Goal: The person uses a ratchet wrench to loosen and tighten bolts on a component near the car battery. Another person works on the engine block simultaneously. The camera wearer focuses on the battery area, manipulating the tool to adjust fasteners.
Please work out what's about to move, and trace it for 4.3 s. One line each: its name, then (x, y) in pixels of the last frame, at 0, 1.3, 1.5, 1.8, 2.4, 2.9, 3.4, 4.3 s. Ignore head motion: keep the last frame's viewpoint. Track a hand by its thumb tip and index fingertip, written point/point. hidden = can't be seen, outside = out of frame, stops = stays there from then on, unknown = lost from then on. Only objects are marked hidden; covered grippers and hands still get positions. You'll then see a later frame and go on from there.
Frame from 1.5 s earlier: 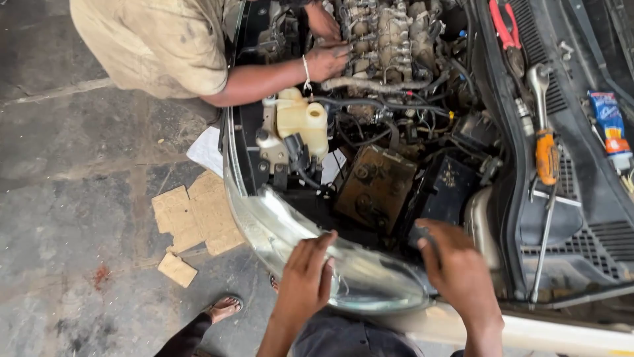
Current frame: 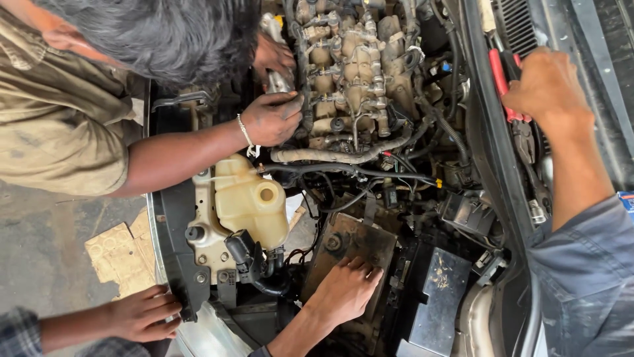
socket driver with dark grey handle: (509, 65) (378, 230) (359, 236) (356, 230) (339, 231) (346, 230) (348, 230) (352, 216)
left hand: (363, 288)/(377, 265) (338, 239)/(337, 218) (327, 231)/(334, 218) (332, 233)/(336, 227) (323, 240)/(331, 233) (312, 251)/(316, 228) (312, 229)/(312, 223) (315, 225)/(316, 214)
right hand: (513, 92)/(531, 83) (412, 232)/(391, 231) (400, 237)/(382, 235) (394, 219)/(387, 218) (346, 232)/(343, 222) (351, 229)/(351, 221) (354, 219)/(359, 216) (370, 201)/(373, 203)

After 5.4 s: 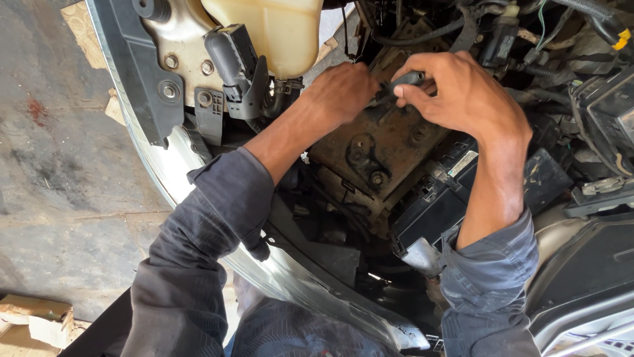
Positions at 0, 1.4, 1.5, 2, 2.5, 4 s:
socket driver with dark grey handle: (398, 86) (420, 61) (422, 58) (422, 57) (422, 55) (437, 55)
left hand: (362, 98)/(361, 92) (344, 111)/(343, 103) (344, 114)/(340, 104) (343, 118)/(339, 107) (363, 53)/(367, 45) (362, 70)/(374, 53)
right hand: (398, 89)/(397, 77) (425, 54)/(427, 48) (425, 54)/(426, 47) (423, 53)/(425, 44) (422, 49)/(427, 43) (433, 53)/(440, 47)

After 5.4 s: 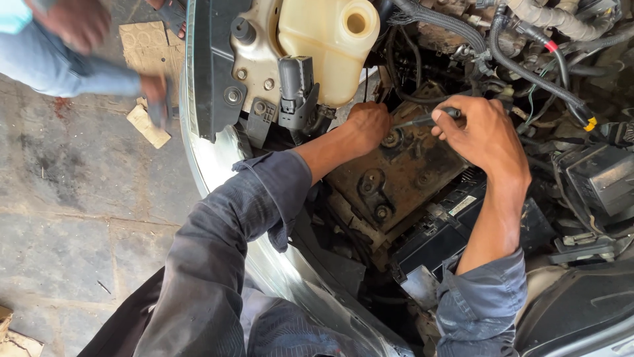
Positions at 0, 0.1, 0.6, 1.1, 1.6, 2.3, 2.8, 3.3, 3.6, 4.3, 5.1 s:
socket driver with dark grey handle: (428, 119) (431, 118) (433, 120) (435, 119) (433, 121) (438, 115) (434, 116) (425, 129) (427, 126) (441, 115) (437, 114)
left hand: (365, 136)/(377, 124) (363, 135)/(379, 122) (378, 128)/(381, 126) (370, 133)/(382, 122) (372, 130)/(385, 118) (397, 119)/(402, 114) (390, 124)/(396, 119) (380, 143)/(385, 133) (386, 138)/(386, 132) (396, 113)/(390, 115) (419, 135)/(409, 119)
right hand: (438, 114)/(439, 110) (441, 113)/(440, 110) (450, 112)/(449, 112) (453, 112)/(453, 114) (447, 112)/(448, 117) (451, 107)/(452, 115) (449, 99)/(452, 108) (424, 126)/(436, 131) (428, 120)/(432, 123) (435, 107)/(438, 112) (437, 103)/(444, 116)

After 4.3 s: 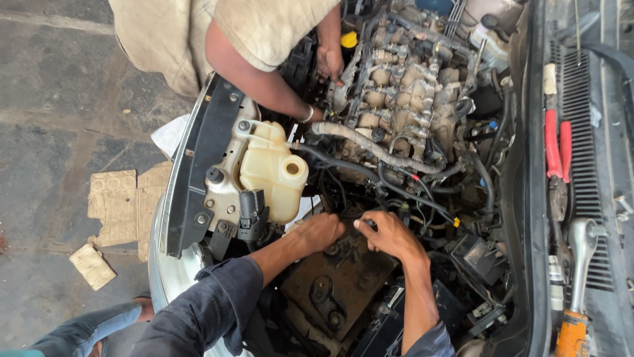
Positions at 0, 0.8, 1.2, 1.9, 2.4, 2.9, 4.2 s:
socket driver with dark grey handle: (363, 229) (360, 229) (363, 220) (372, 215) (369, 224) (373, 229) (373, 243)
left hand: (334, 232)/(329, 234) (351, 246)/(342, 235) (356, 236)/(358, 208) (351, 228)/(358, 213) (352, 237)/(360, 222) (354, 237)/(364, 224) (342, 283)/(348, 270)
right hand: (357, 223)/(361, 227) (357, 220)/(366, 230) (367, 204)/(368, 217) (376, 206)/(380, 201) (377, 219)/(376, 218) (377, 222)/(377, 220) (373, 225)/(373, 232)

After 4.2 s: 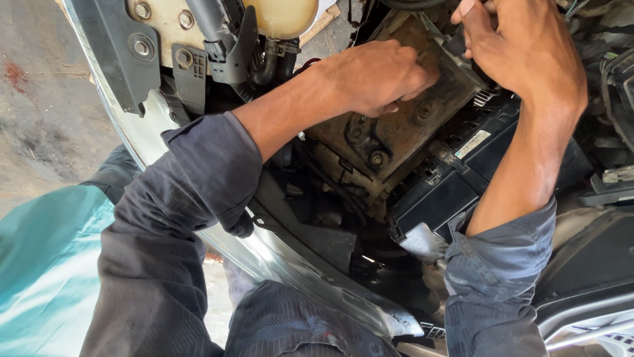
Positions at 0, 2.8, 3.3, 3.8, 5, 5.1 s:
socket driver with dark grey handle: (460, 38) hidden hidden (435, 17) outside outside
left hand: (392, 102)/(404, 83) (454, 152)/(480, 116) (457, 148)/(483, 115) outside outside outside

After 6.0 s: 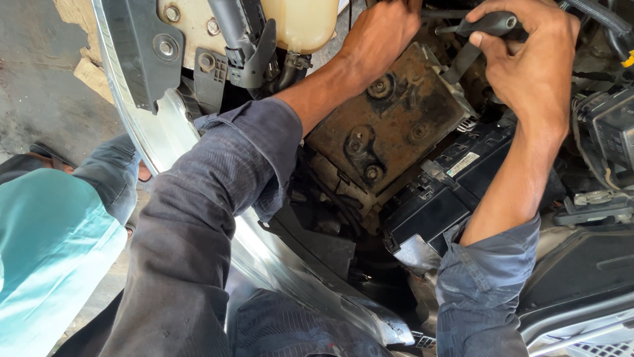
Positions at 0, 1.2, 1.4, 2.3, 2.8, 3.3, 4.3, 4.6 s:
socket driver with dark grey handle: (481, 25) (498, 32) (499, 33) (502, 32) (502, 42) (492, 51) (502, 43) (499, 42)
left hand: (389, 21)/outside (384, 20)/outside (385, 20)/(404, 3) (393, 18)/(408, 9) (390, 19)/(407, 10) (388, 21)/(403, 14) (386, 19)/(399, 16) (386, 23)/(400, 18)
right hand: (481, 37)/(477, 16) (496, 42)/(496, 26) (498, 42)/(498, 29) (496, 45)/(504, 28) (492, 53)/(508, 38) (487, 34)/(507, 42) (495, 45)/(502, 32) (492, 46)/(498, 34)

